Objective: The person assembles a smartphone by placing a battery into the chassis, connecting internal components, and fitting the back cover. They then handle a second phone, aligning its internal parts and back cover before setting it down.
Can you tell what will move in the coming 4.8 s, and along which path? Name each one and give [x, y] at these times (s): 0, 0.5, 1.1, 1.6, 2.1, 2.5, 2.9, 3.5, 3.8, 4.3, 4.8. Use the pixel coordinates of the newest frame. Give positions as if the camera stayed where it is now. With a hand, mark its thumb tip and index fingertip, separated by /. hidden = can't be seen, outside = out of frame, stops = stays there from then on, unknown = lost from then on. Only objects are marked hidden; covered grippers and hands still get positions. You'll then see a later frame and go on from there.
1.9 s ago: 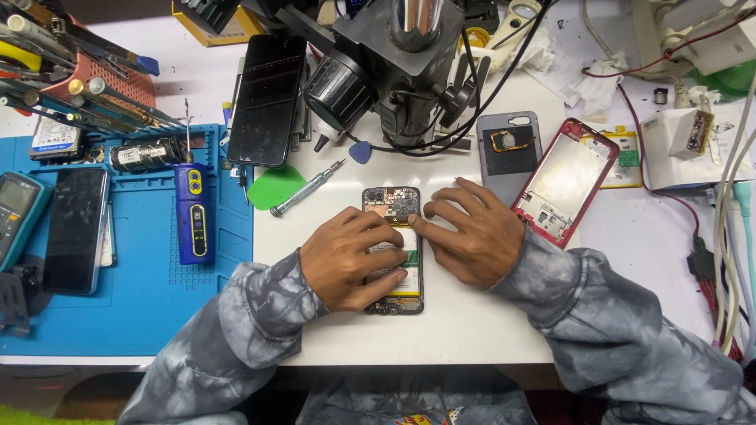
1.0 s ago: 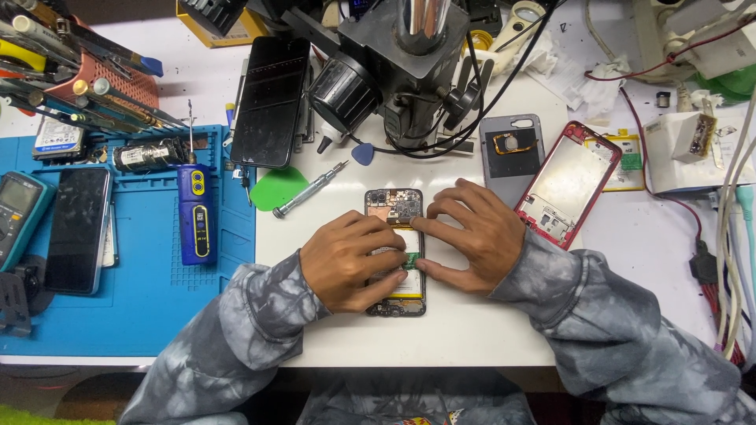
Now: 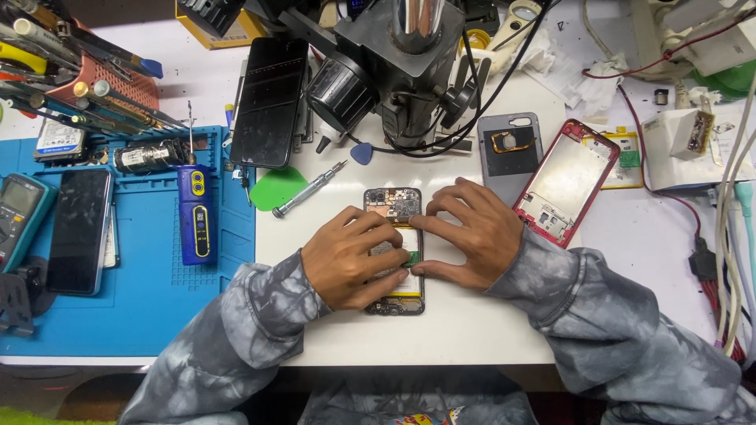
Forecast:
red phone frame: [566, 183] [566, 183] [566, 183] [566, 183] [566, 183] [562, 179] [563, 179] [556, 185] [556, 193] [558, 208] [593, 209]
left hand: [406, 271]/[404, 262] [404, 264]/[399, 262] [398, 253]/[403, 254] [400, 271]/[411, 264] [402, 264]/[398, 263] [415, 262]/[395, 253] [403, 258]/[406, 252] stops
right hand: [414, 268]/[413, 224] [413, 269]/[412, 224] [414, 269]/[412, 224] [412, 267]/[413, 224] [412, 271]/[411, 224] [496, 240]/[505, 198] [515, 243]/[519, 209] [521, 244]/[498, 208] [515, 252]/[490, 220] [509, 232]/[498, 236] [632, 206]/[633, 195]

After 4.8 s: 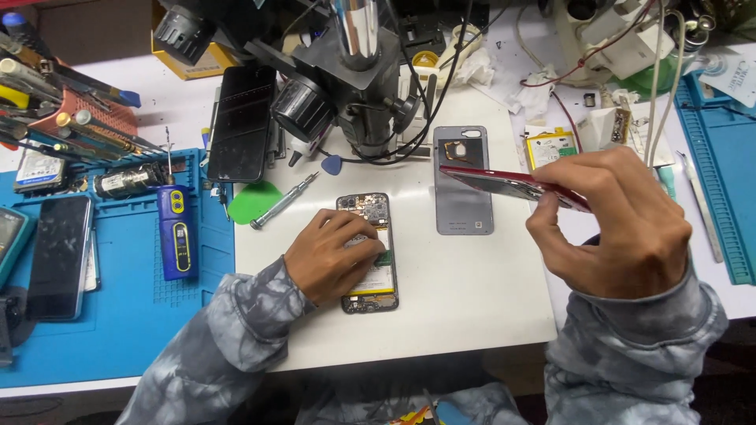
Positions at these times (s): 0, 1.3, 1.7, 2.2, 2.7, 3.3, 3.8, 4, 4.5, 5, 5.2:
red phone frame: [520, 188] [363, 260] [363, 251] stops
left hand: [373, 255]/[379, 248] [344, 217]/[349, 187] [342, 211]/[342, 185] [342, 212]/[342, 190] stops
right hand: [551, 182]/[546, 171] [404, 208]/[389, 192] [394, 230]/[386, 193] [393, 231]/[386, 196] [391, 233]/[386, 201] [390, 236]/[385, 202] [386, 249]/[383, 201] [385, 249]/[382, 202] [383, 248]/[380, 199] [384, 244]/[378, 199] [382, 252]/[377, 198]

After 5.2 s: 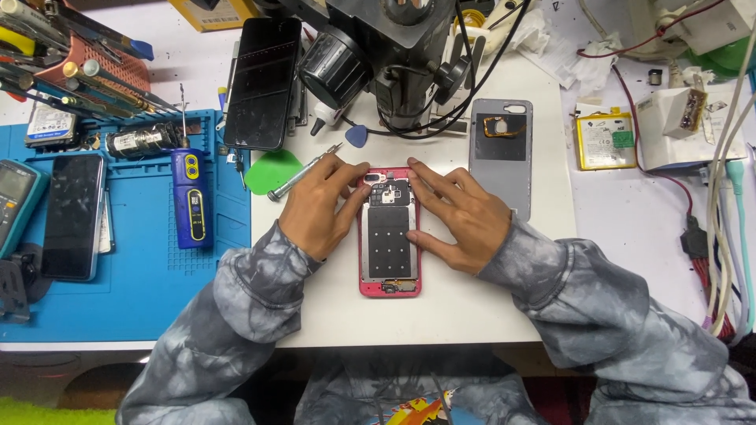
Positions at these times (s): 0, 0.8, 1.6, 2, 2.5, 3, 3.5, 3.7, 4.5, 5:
red phone frame: [389, 234] [389, 233] [386, 233] [386, 234] [379, 251] [372, 256] [380, 255] [384, 261] stops
left hand: [366, 185]/[365, 167] [384, 295]/[399, 181] [373, 310]/[390, 179] [382, 221]/[383, 159] [373, 194]/[376, 173] [372, 187]/[371, 195] [374, 191]/[381, 192] [378, 197]/[386, 199] [386, 201]/[392, 213] [381, 195]/[389, 212]
right hand: [408, 235]/[407, 176] [410, 302]/[398, 181] [403, 300]/[401, 180] [410, 311]/[402, 180] [407, 326]/[394, 193] [403, 328]/[383, 201] [405, 265]/[400, 241] [410, 268]/[404, 254] [408, 269]/[403, 260] [407, 260]/[403, 256]

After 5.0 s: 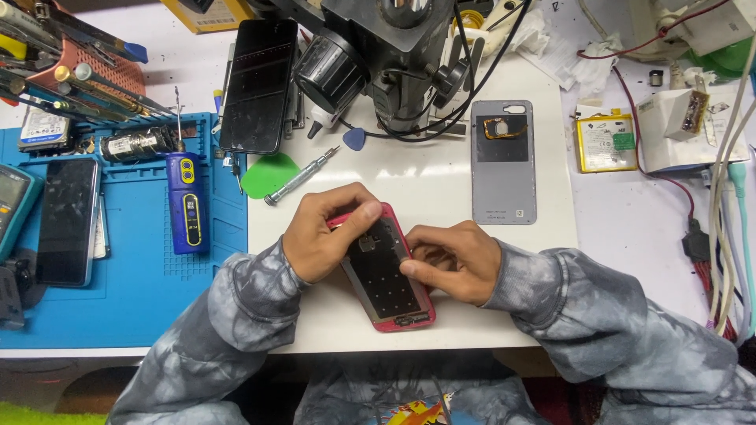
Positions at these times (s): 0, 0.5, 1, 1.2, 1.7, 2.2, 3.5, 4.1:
red phone frame: [383, 267] [392, 240] [427, 255] [433, 262] [416, 234] [417, 219] [401, 228] [405, 234]
black phone chassis with battery: hidden hidden hidden hidden [406, 241] [408, 226] [401, 234] hidden
left hand: [379, 201]/[387, 217] [350, 179]/[366, 204] [371, 223]/[393, 191] [369, 224]/[384, 217] [348, 200]/[366, 195] [368, 212]/[368, 198] [387, 225]/[392, 221] [397, 232]/[399, 230]
right hand: [405, 265]/[402, 261] [417, 231]/[410, 236] [430, 209]/[404, 229] [420, 237]/[395, 261] [415, 255]/[394, 217] [428, 227]/[418, 209] [419, 235]/[412, 221] [411, 239]/[411, 229]

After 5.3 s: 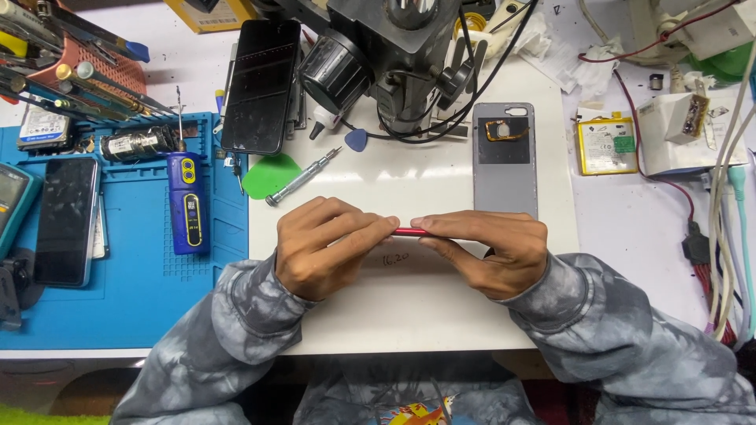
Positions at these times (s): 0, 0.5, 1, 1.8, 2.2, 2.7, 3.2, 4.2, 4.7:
red phone frame: [406, 231] [406, 243] [412, 233] [404, 226] [405, 228] [405, 230] [400, 243] [408, 233] [425, 221]
left hand: [386, 232]/[397, 227] [390, 244]/[401, 239] [383, 227]/[383, 227] [394, 270]/[399, 252] [394, 281]/[407, 262] [397, 283]/[403, 261] [395, 296]/[391, 275] [385, 247]/[383, 241] [390, 264]/[382, 273]
right hand: [425, 235]/[421, 228] [416, 246]/[413, 241] [436, 243]/[447, 232] [427, 258]/[427, 253] [448, 279]/[420, 268] [435, 258]/[417, 257] [442, 267]/[415, 254] [426, 230]/[421, 225] [449, 240]/[432, 238]

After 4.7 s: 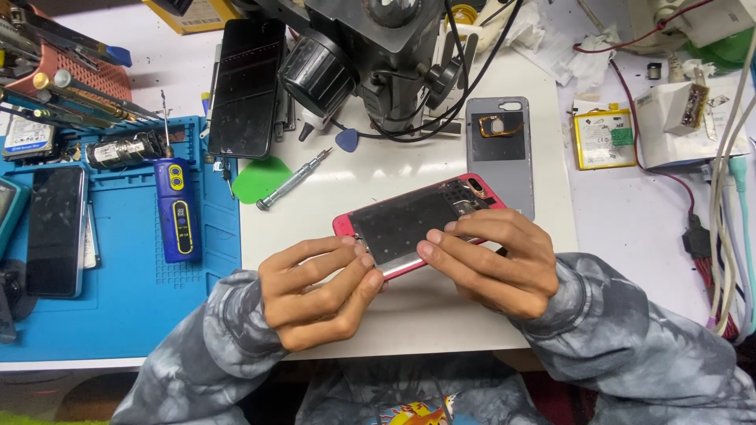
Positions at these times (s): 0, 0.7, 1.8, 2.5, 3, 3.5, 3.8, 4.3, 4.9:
red phone frame: [416, 227] [410, 229] [379, 221] [365, 223] [364, 224] [376, 219] [375, 206] [389, 198] [402, 231]
left hand: [381, 272]/[373, 282] [392, 251]/[393, 259] [375, 227]/[378, 228] [376, 235]/[380, 233] [369, 230]/[373, 233] [382, 242]/[382, 255] [393, 235]/[396, 244] [391, 229]/[391, 196] [341, 201]/[337, 173]
right hand: [441, 245]/[423, 243] [436, 269]/[410, 252] [421, 227]/[418, 229] [427, 232]/[424, 237] [420, 223]/[428, 216] [421, 236]/[431, 166] [417, 252]/[422, 161] [441, 204]/[442, 164] [425, 201]/[427, 159]

